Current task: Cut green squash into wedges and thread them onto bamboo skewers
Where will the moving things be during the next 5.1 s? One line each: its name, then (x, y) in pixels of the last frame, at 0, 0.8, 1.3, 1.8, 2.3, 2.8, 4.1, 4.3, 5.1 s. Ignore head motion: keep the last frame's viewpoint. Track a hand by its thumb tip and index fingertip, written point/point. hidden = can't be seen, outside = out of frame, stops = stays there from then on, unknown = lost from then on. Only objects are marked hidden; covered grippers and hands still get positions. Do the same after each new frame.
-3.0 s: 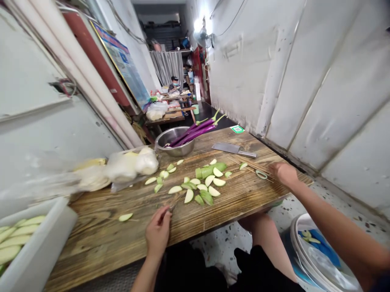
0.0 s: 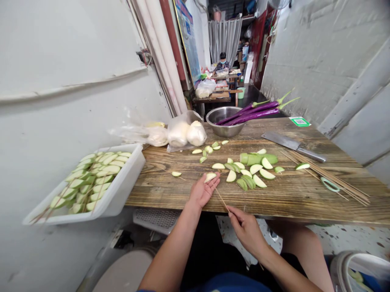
right hand: (230, 214)/(223, 206) (229, 212)/(222, 204) (229, 212)/(222, 204) (229, 213)/(222, 205) (229, 212)/(222, 205) (228, 211)/(221, 205) (226, 204)/(219, 201) (225, 204)/(218, 201) (225, 203)/(218, 198)

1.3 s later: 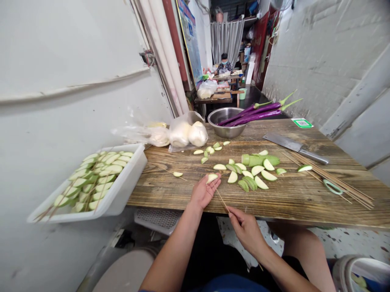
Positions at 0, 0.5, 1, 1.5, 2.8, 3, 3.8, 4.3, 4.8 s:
right hand: (230, 214)/(223, 205) (230, 214)/(223, 206) (230, 214)/(223, 206) (230, 212)/(223, 206) (227, 205)/(220, 202) (226, 205)/(219, 202) (226, 204)/(219, 199) (225, 202)/(218, 198) (224, 201)/(217, 197)

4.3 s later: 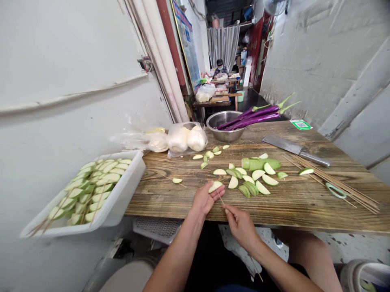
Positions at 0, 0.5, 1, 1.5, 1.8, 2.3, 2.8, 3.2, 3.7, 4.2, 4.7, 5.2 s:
bamboo skewer: (232, 221) (231, 222) (230, 220) (230, 218) (228, 215) (232, 217) (257, 223) (251, 226) (240, 221) stops
green squash wedge: (214, 187) (215, 187) (215, 187) (216, 188) (217, 188) (222, 189) (250, 206) (243, 209) (231, 205) (228, 202) stops
green squash wedge: (219, 172) (219, 172) (219, 172) (219, 172) (219, 172) (219, 172) (222, 172) (220, 177) (212, 178) (214, 179) stops
left hand: (213, 183)/(214, 183) (213, 182)/(214, 183) (214, 183)/(215, 183) (214, 183)/(216, 184) (216, 184)/(218, 185) (217, 182)/(220, 182) (223, 175)/(221, 170) (219, 176)/(217, 168) (209, 177)/(209, 175) (211, 177)/(211, 176) stops
right hand: (226, 210)/(219, 205) (225, 208)/(217, 204) (224, 206)/(216, 203) (222, 201)/(216, 206) (220, 195)/(215, 200) (225, 195)/(220, 201) (252, 212)/(244, 217) (246, 215)/(239, 220) (234, 211)/(229, 216) (231, 210)/(225, 214) (232, 210)/(227, 217) (232, 210)/(229, 219)

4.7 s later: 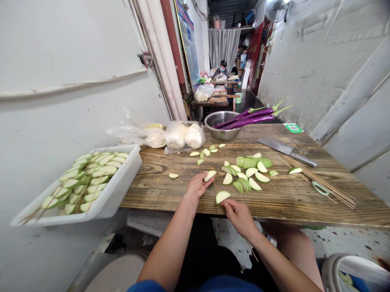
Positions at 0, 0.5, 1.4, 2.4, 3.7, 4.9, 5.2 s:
bamboo skewer: (230, 213) (230, 212) (232, 212) (226, 211) (223, 205) (272, 214) (267, 216)
green squash wedge: (222, 196) (222, 196) (224, 197) (218, 195) (215, 189) (268, 196) (262, 198)
green squash wedge: (210, 175) (210, 176) (212, 178) (209, 177) (210, 179) (265, 185) (259, 188)
left hand: (208, 172)/(208, 172) (208, 173)/(208, 172) (211, 175)/(211, 174) (208, 173)/(209, 173) (210, 174)/(210, 175) (230, 184)/(234, 177) (226, 180)/(230, 173)
right hand: (225, 203)/(221, 210) (225, 203)/(222, 211) (227, 203)/(223, 211) (222, 202)/(217, 209) (219, 196)/(216, 205) (270, 206)/(262, 203) (264, 207)/(255, 204)

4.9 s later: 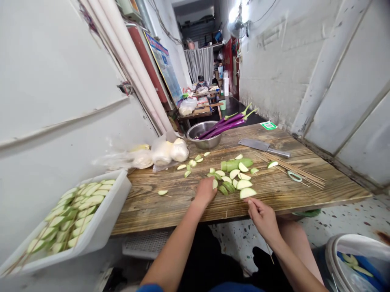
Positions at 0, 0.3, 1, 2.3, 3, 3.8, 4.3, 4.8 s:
bamboo skewer: (253, 209) (248, 212) (214, 219) (213, 216) (213, 217) (212, 215) (210, 213) (210, 212)
green squash wedge: (247, 193) (242, 196) (207, 208) (205, 205) (205, 205) (205, 203) stops
green squash wedge: (244, 184) (238, 187) (201, 201) (200, 199) (200, 199) (200, 198) stops
green squash wedge: (214, 184) (211, 183) (193, 185) (193, 186) stops
left hand: (216, 189)/(219, 182) (212, 186)/(215, 178) (192, 181)/(193, 183) (192, 184)/(193, 184) stops
right hand: (249, 202)/(244, 201) (243, 205)/(238, 204) (211, 214)/(208, 219) (208, 210)/(206, 219) (209, 210)/(207, 219) (209, 210)/(207, 218) (206, 207)/(206, 217) (205, 207)/(204, 215)

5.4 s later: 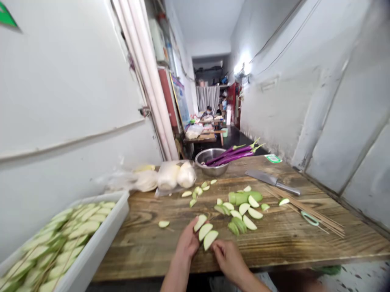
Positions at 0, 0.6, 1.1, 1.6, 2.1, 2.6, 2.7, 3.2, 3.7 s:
bamboo skewer: (218, 251) (225, 252) (230, 247) (229, 252) (231, 254) (225, 249) (221, 239) (220, 228) hidden
green squash wedge: (210, 239) (217, 244) (223, 234) (220, 235) (223, 240) (215, 237) (212, 230) (212, 221) (245, 229)
green squash wedge: (205, 231) (211, 236) (217, 224) (213, 225) (216, 231) (210, 230) (207, 224) (207, 216) (242, 225)
green squash wedge: (200, 222) (205, 227) (210, 214) (207, 215) (194, 216) (175, 227) (176, 229) (190, 229) outside
left hand: (201, 218)/(203, 218) (206, 224)/(204, 224) (202, 215)/(204, 214) (202, 212)/(208, 208) (193, 216)/(194, 215) (176, 226)/(175, 225) (176, 228)/(175, 228) (193, 231)/(189, 227) unknown
right hand: (216, 246)/(214, 258) (223, 252)/(226, 261) (231, 246)/(225, 244) (227, 249)/(224, 238) (229, 252)/(223, 250) (221, 245)/(218, 252) (216, 237)/(214, 243) (216, 227)/(216, 229) outside

